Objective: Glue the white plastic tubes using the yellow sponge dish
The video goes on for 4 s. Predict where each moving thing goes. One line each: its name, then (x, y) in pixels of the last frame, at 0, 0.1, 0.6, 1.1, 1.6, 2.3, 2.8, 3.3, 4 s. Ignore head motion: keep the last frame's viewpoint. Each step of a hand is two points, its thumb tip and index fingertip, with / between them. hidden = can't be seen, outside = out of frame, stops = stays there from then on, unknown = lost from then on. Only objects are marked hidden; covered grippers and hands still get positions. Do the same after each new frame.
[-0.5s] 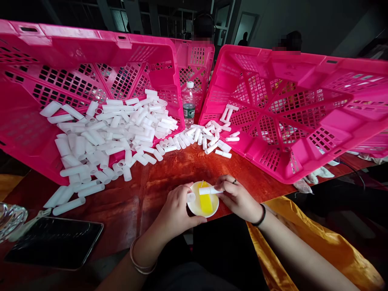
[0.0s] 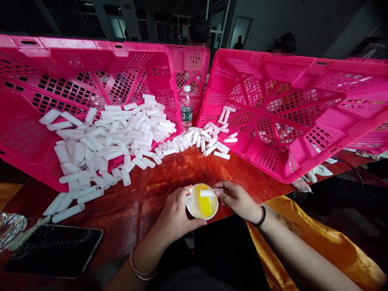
white plastic tube: (209, 193) (212, 192) (218, 192) (225, 212) hidden hidden hidden hidden hidden
translucent white tube cap: (190, 200) (189, 200) (188, 196) (208, 213) hidden hidden hidden hidden hidden
white plastic tube: (222, 155) (222, 155) (222, 155) (222, 155) (222, 155) (217, 155) (234, 168) (206, 196) (208, 196)
translucent white tube cap: hidden hidden hidden hidden hidden hidden (118, 185) (165, 200) (191, 202)
left hand: (202, 222)/(193, 192) (202, 222)/(193, 192) (199, 213)/(190, 193) (199, 214)/(208, 203) unknown
right hand: (215, 193)/(213, 190) (217, 193)/(214, 193) (225, 197)/(222, 194) (224, 212)/(218, 209) unknown

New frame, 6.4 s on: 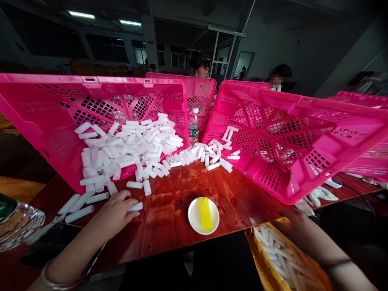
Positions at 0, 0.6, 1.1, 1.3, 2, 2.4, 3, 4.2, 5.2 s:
white plastic tube: (213, 167) (226, 184) (213, 211) (212, 211) (212, 212) (213, 213) (214, 212) hidden hidden
translucent white tube cap: (135, 208) (168, 206) (185, 214) (193, 212) (193, 211) (193, 210) (193, 209) hidden hidden
translucent white tube cap: (135, 185) (135, 185) (135, 185) (135, 185) (135, 185) (135, 185) (135, 185) (138, 184) (194, 212)
left hand: (136, 209)/(139, 206) (169, 210)/(169, 204) (197, 231)/(190, 210) (205, 239)/(198, 208) (202, 237)/(198, 205) (203, 236)/(198, 204) (201, 235)/(198, 204) (135, 185)/(140, 181) (205, 243)/(198, 205)
right hand: (267, 210)/(268, 209) (229, 185)/(228, 183) (219, 216)/(213, 207) (220, 214)/(215, 213) (219, 215)/(219, 216) (220, 219)/(216, 212) (221, 218)/(217, 215) unknown

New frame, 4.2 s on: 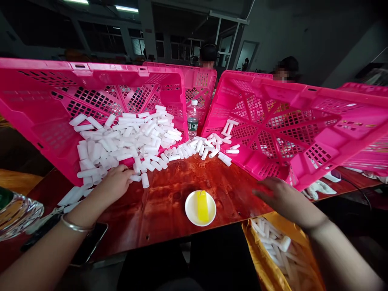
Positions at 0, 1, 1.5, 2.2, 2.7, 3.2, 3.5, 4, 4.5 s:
white plastic tube: hidden (210, 210) (209, 209) (209, 212) (285, 256) hidden hidden hidden hidden
translucent white tube cap: (135, 178) (190, 205) (189, 202) (190, 210) (263, 249) hidden hidden hidden hidden
white plastic tube: hidden (195, 170) (195, 170) (195, 170) (172, 191) (142, 218) (211, 205) (210, 212) (210, 212)
translucent white tube cap: (145, 180) (145, 180) (145, 180) (145, 180) (145, 180) (137, 190) (160, 202) (191, 204) (191, 205)
left hand: (132, 179)/(136, 175) (201, 235)/(195, 199) (200, 231)/(195, 200) (189, 215)/(195, 208) (155, 205)/(165, 191) (133, 192)/(140, 191) (162, 208)/(165, 201) (199, 230)/(197, 197) (198, 229)/(195, 197)

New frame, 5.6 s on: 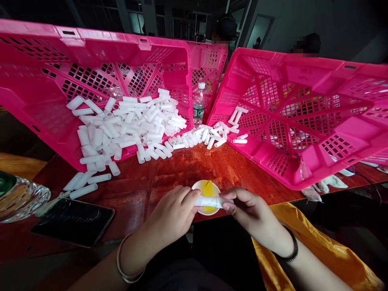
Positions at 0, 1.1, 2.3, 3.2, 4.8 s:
white plastic tube: hidden hidden (215, 192) (215, 201) hidden
translucent white tube cap: (84, 191) (86, 190) (174, 189) (195, 195) hidden
left hand: (196, 204)/(199, 197) (88, 190)/(90, 188) (170, 192)/(176, 186) (206, 220)/(200, 188) (101, 176)/(108, 175)

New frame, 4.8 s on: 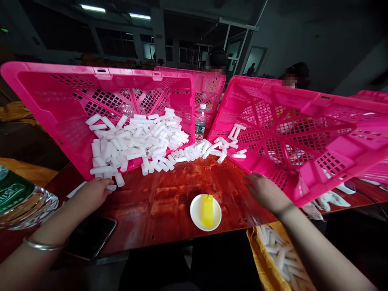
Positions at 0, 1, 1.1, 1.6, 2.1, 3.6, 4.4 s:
white plastic tube: hidden (214, 207) (217, 207) (217, 216) (218, 216) hidden hidden
translucent white tube cap: (110, 188) (192, 206) (194, 206) (195, 208) (196, 208) hidden hidden
white plastic tube: (239, 156) (239, 156) (239, 156) (239, 156) (239, 156) (239, 156) (234, 199)
translucent white tube cap: hidden hidden hidden hidden hidden (118, 182) (157, 191)
left hand: (109, 186)/(115, 185) (202, 236)/(196, 208) (202, 237)/(198, 207) (204, 236)/(201, 206) (204, 234)/(201, 204) (118, 180)/(126, 180) (155, 194)/(161, 193)

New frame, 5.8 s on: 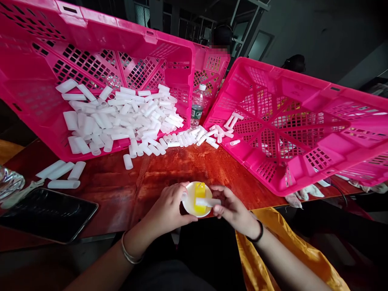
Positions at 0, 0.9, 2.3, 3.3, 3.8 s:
white plastic tube: (208, 202) (208, 203) (236, 244) hidden hidden
translucent white tube cap: (184, 196) (184, 195) (218, 244) hidden hidden
white plastic tube: hidden hidden hidden (213, 197) (207, 191)
translucent white tube cap: hidden hidden hidden (164, 186) (188, 191)
left hand: (193, 219)/(190, 194) (194, 218)/(191, 192) (213, 243)/(208, 216) (170, 194)/(168, 187) (194, 219)/(194, 187)
right hand: (212, 205)/(208, 198) (215, 209)/(211, 206) (251, 235)/(249, 244) (222, 199)/(219, 196) (213, 197)/(207, 189)

